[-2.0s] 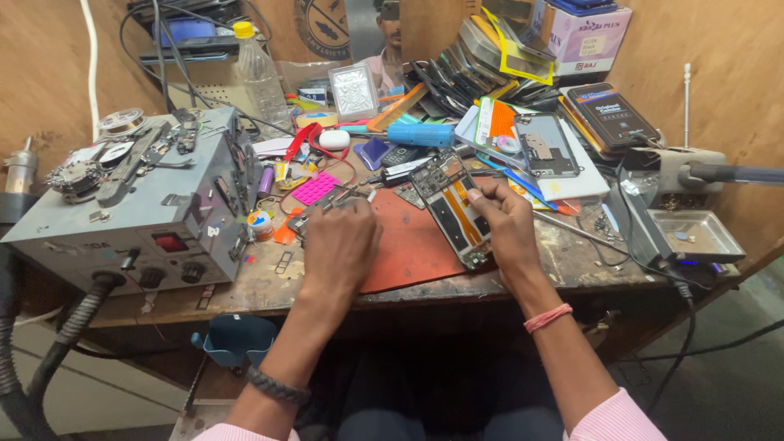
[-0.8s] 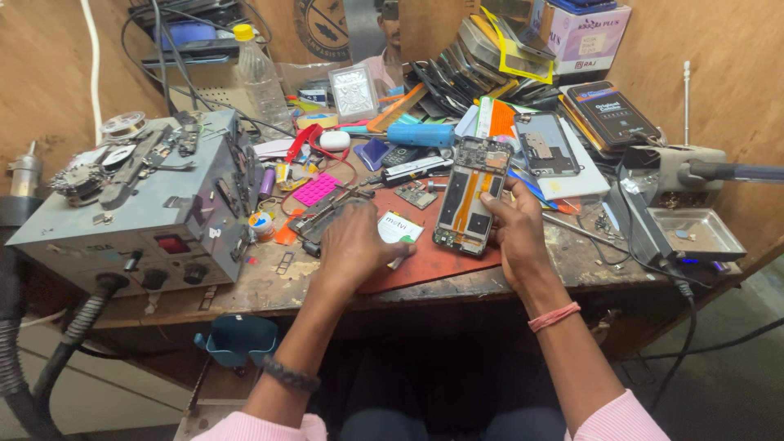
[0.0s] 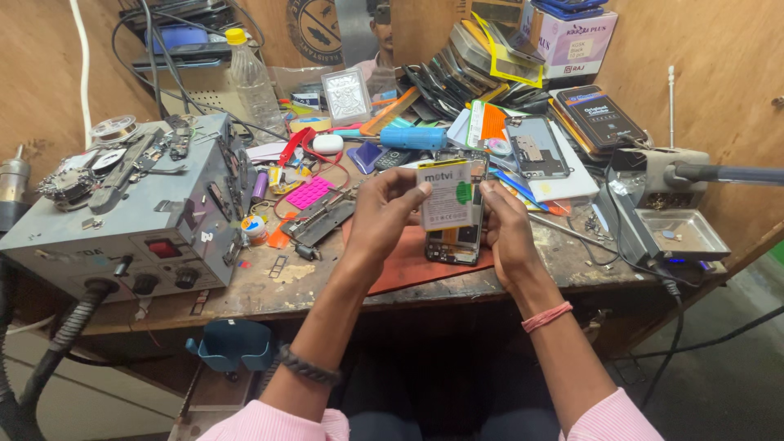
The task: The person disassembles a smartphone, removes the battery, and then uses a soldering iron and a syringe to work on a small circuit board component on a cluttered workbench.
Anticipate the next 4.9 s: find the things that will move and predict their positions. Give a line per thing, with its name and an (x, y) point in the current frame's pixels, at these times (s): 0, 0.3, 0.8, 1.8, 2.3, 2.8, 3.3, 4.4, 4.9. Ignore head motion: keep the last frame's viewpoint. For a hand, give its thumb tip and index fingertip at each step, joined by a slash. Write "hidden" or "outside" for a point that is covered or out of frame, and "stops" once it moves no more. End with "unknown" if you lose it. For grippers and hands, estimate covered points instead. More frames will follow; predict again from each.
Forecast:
white phone battery with green sticker: (446, 196) (457, 202) (454, 210) stops
left hand: (428, 186)/(430, 181) (441, 189)/(444, 184) (440, 198)/(437, 184) (433, 199)/(437, 185) (432, 202)/(437, 189) (433, 203)/(430, 187) (435, 208)/(419, 189) (436, 228)/(425, 216) (441, 231)/(428, 216)
right hand: (487, 185)/(470, 190) (494, 183)/(468, 184) (495, 179)/(465, 182) (493, 187)/(469, 176) (492, 186)/(468, 177) (494, 184)/(468, 174) (470, 200)/(463, 176) (488, 182)/(464, 183) (475, 179)/(456, 175)

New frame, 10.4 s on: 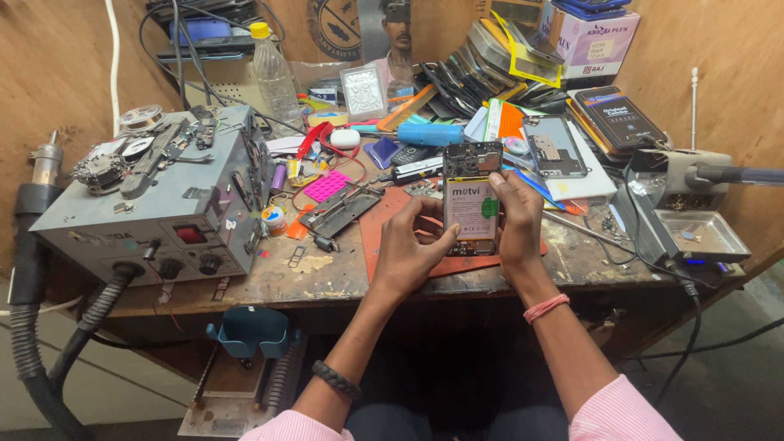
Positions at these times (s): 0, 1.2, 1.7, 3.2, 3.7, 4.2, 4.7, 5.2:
left hand: (457, 228)/(445, 212) (469, 196)/(450, 170) (484, 175)/(474, 160) stops
right hand: (497, 176)/(477, 178) (493, 187)/(477, 171) (488, 189)/(477, 170) stops

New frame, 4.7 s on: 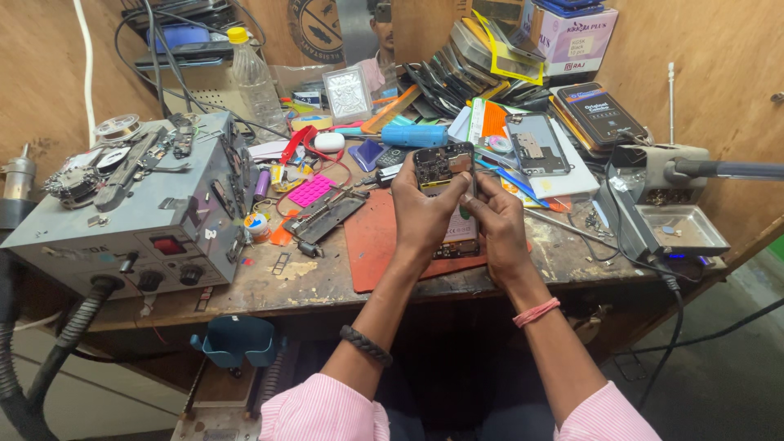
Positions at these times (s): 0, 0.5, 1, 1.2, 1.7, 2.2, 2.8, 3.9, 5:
left hand: (466, 174)/(451, 159) (465, 176)/(451, 160) (467, 180)/(455, 164) (472, 181)/(458, 162) (475, 184)/(458, 162) (476, 186)/(459, 157) (474, 178)/(458, 163) (431, 190)/(441, 172) (434, 210)/(436, 191)
right hand: (464, 194)/(454, 172) (465, 194)/(455, 172) (482, 187)/(462, 174) (486, 186)/(463, 181) (485, 183)/(464, 187) (481, 184)/(463, 185) (480, 192)/(460, 181) (454, 198)/(454, 179) (460, 194)/(459, 174)

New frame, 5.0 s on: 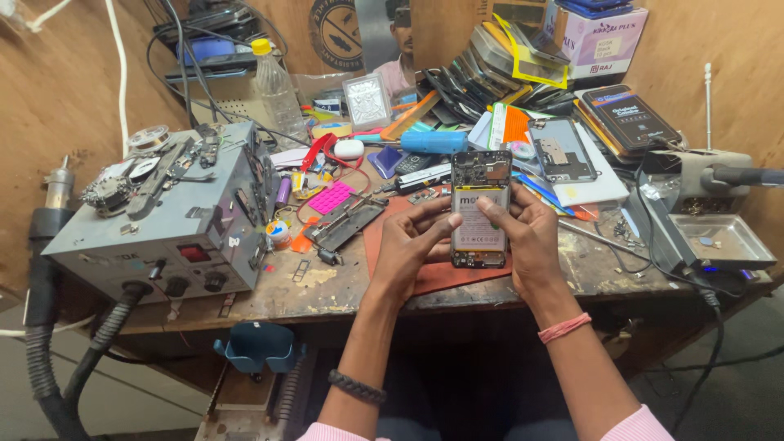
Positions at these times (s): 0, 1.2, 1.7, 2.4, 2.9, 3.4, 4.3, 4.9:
opened black smartphone: (480, 209) (476, 213) (475, 214) (481, 216) (477, 216) (445, 200) (417, 203) (392, 203)
white phone battery with green sticker: (479, 219) (477, 222) (475, 223) (481, 226) (477, 225) (450, 205) hidden hidden
left hand: (455, 220)/(457, 200) (455, 217)/(457, 208) (462, 229)/(454, 208) (467, 234)/(464, 220) (465, 234)/(460, 221) (440, 208)/(436, 199) (409, 193)/(415, 187) (373, 188)/(390, 198)
right hand: (482, 204)/(482, 183) (509, 199)/(489, 187) (503, 201)/(485, 185) (509, 190)/(495, 193) (487, 193)/(480, 190) (447, 231)/(457, 188) (445, 233)/(433, 225) (531, 177)/(527, 173)

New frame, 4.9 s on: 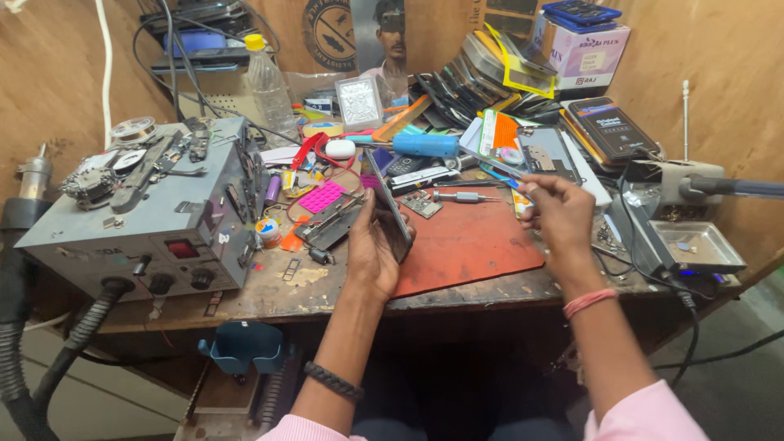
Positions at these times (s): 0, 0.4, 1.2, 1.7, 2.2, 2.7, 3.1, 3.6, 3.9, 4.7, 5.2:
opened black smartphone: (387, 206) (398, 211) (419, 219) stops
silver precision screwdriver: (466, 196) (461, 198) (484, 199) stops
left hand: (369, 190)/(385, 201) (381, 188)/(399, 205) (414, 193)/(422, 217) (415, 194)/(427, 211) (415, 193)/(425, 210) (417, 194)/(430, 204) stops
right hand: (524, 184)/(520, 179) (471, 208)/(475, 195) (469, 197)/(462, 189) (460, 200)/(461, 190) stops

